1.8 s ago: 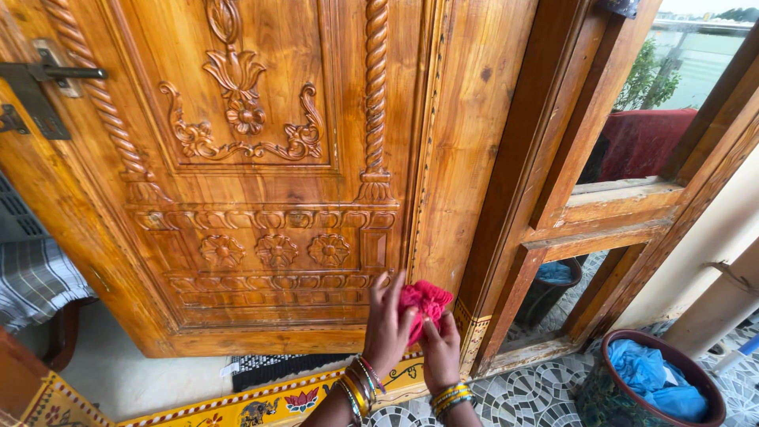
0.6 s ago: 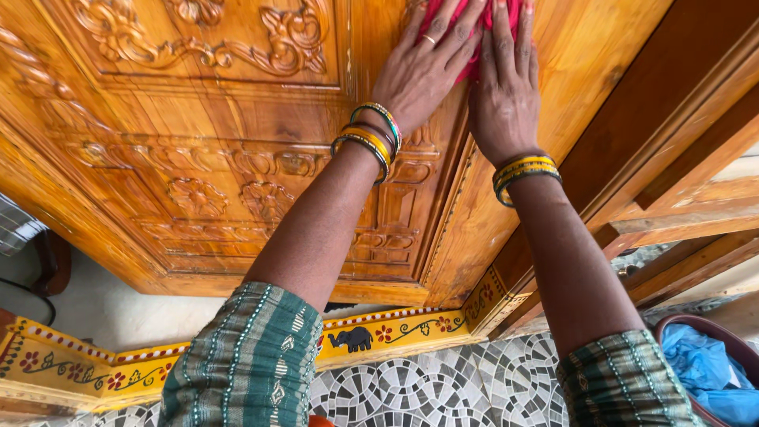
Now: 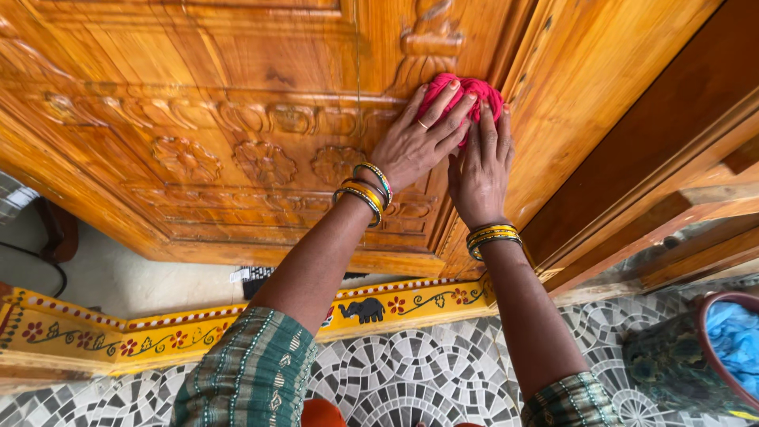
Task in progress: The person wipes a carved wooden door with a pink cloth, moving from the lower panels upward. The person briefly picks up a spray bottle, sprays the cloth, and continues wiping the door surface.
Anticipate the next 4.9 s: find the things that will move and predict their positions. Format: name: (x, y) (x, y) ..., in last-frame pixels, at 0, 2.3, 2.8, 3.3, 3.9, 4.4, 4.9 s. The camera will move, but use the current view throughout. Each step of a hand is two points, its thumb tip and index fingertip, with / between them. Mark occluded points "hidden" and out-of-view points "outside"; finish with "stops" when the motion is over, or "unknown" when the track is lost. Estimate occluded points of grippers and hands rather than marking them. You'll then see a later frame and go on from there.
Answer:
pink cloth: (463, 104) (431, 35) (406, 167) (398, 218) (397, 234) (402, 242) (403, 243)
left hand: (448, 143)/(469, 116) (384, 43)/(397, 17) (381, 197)/(390, 181) (380, 242)/(387, 230) (376, 255)/(376, 249) (378, 262)/(383, 254) (392, 263)/(400, 246)
right hand: (454, 152)/(472, 118) (416, 63)/(414, 12) (398, 205)/(390, 160) (393, 250)/(387, 219) (388, 257)/(381, 234) (400, 266)/(387, 240) (407, 254)/(409, 236)

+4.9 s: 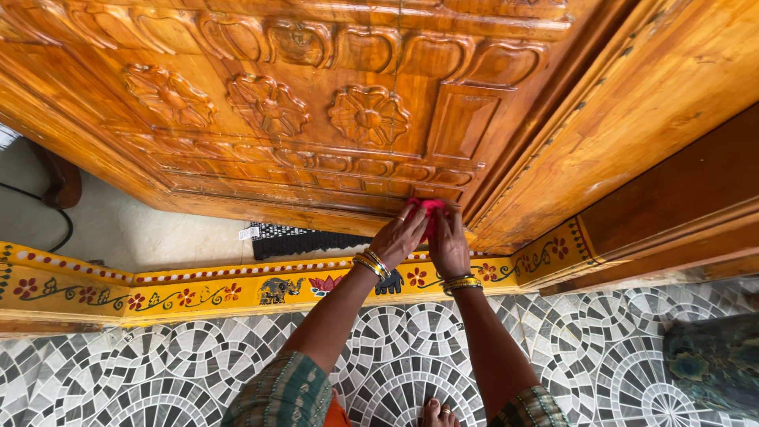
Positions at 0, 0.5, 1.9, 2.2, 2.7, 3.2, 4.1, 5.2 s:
pink cloth: (429, 215) (521, 147) (437, 228) (409, 227) (445, 213) outside (523, 227) (443, 249)
left hand: (415, 236)/(426, 217) (477, 180)/(496, 158) (420, 246)/(425, 235) (391, 240)/(400, 225) (428, 215)/(427, 209) unknown
right hand: (434, 227)/(437, 207) (511, 162)/(521, 134) (426, 253)/(444, 220) (393, 257)/(411, 219) (438, 212)/(440, 197) outside (487, 236)/(529, 223) (444, 239)/(452, 225)

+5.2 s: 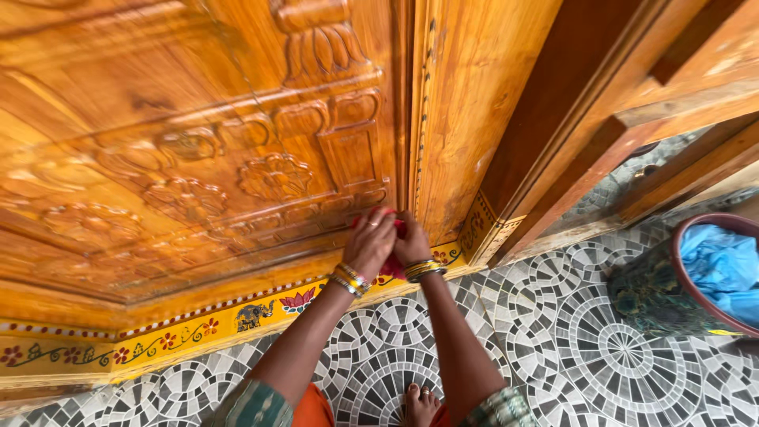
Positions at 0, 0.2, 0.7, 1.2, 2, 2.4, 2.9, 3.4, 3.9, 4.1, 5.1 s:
pink cloth: (389, 243) (357, 236) (314, 220) (248, 211) (256, 228) (71, 93) (222, 112) (283, 193) (295, 249) (307, 252) (303, 297)
left hand: (389, 236)/(390, 228) (346, 236)/(351, 222) (299, 234)/(300, 214) (145, 244)/(83, 219) outside (129, 149)/(76, 84) (214, 158)/(205, 121) (270, 225)/(268, 214) (285, 274)/(283, 264) (296, 273)/(295, 263) (279, 278)/(282, 266)
right hand: (390, 234)/(395, 219) (362, 237)/(366, 214) (315, 225)/(312, 202) (250, 215)/(248, 182) (251, 225)/(249, 193) (56, 122)/(11, 49) (225, 152)/(188, 106) (284, 232)/(268, 199) (303, 277)/(285, 252) (308, 273)/(292, 253) (307, 289)/(298, 268)

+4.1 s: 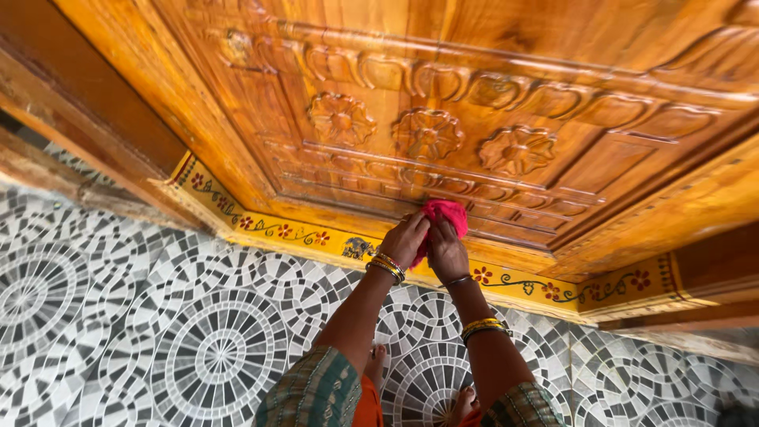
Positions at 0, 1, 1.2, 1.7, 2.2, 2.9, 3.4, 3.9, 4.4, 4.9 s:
pink cloth: (442, 221) (425, 258) (420, 250) (413, 182) (411, 205) (402, 228) (401, 228) (357, 219) (365, 223) (492, 246)
left hand: (422, 234)/(425, 225) (413, 231)/(418, 222) (412, 234)/(406, 224) (389, 210)/(404, 177) (386, 231)/(402, 203) (385, 248)/(393, 224) (386, 254)/(391, 228) (350, 238)/(345, 216) (369, 239)/(353, 217) (482, 277)/(478, 242)
right hand: (431, 239)/(430, 215) (438, 254)/(436, 230) (427, 248)/(424, 228) (419, 213)/(405, 184) (410, 236)/(402, 211) (405, 256)/(396, 228) (400, 258)/(394, 228) (350, 247)/(346, 220) (366, 247)/(358, 225) (492, 271)/(484, 254)

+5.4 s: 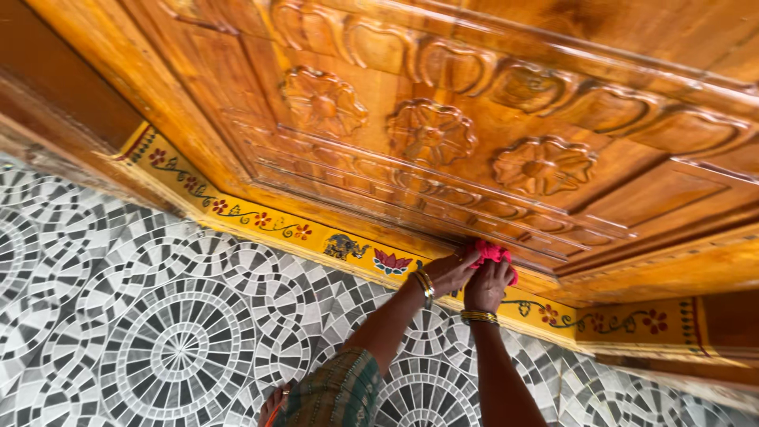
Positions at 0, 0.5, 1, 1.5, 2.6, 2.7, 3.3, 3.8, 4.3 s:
pink cloth: (491, 259) (317, 197) (265, 181) (325, 207) (488, 283) (519, 295) (480, 311) (627, 127) hidden
left hand: (462, 273)/(475, 262) (296, 219)/(300, 202) (271, 200)/(253, 181) (329, 231)/(320, 209) (498, 303)/(488, 280) (510, 312)/(502, 293) (478, 306)/(488, 278) (563, 115)/(640, 90) unknown
right hand: (477, 268)/(486, 251) (318, 224)/(306, 202) (270, 205)/(266, 190) (321, 228)/(313, 214) (494, 296)/(484, 281) (533, 311)/(524, 297) (514, 318)/(508, 293) (623, 147)/(652, 87) unknown

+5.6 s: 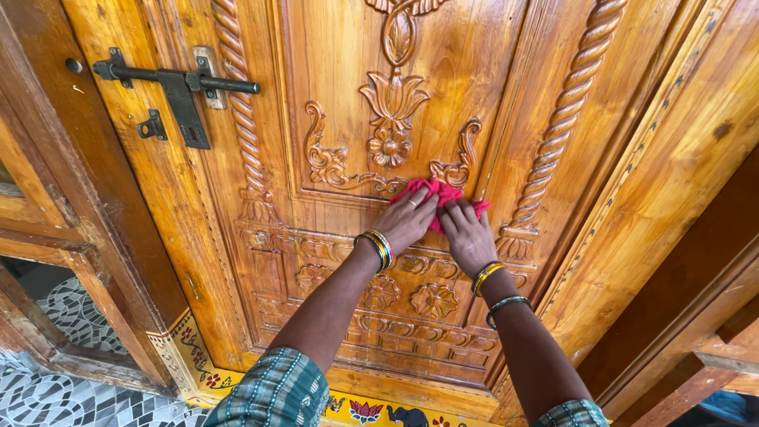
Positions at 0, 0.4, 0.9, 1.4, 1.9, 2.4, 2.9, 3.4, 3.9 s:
pink cloth: (439, 202) (423, 96) (399, 147) (398, 182) (361, 87) (347, 151) (350, 179) (389, 169) (521, 141)
left hand: (421, 217)/(436, 196) (402, 113)/(419, 79) (381, 170)/(394, 138) (379, 200)/(389, 172) (338, 121)/(351, 85) (332, 170)/(344, 142) (332, 202)/(344, 174) (368, 194)/(382, 169) (497, 161)/(525, 127)
right hand: (452, 228)/(443, 207) (445, 129)/(431, 96) (414, 182)/(403, 143) (407, 207)/(400, 177) (386, 114)/(373, 81) (356, 178)/(353, 139) (365, 209)/(354, 176) (406, 188)/(393, 173) (537, 169)/(538, 153)

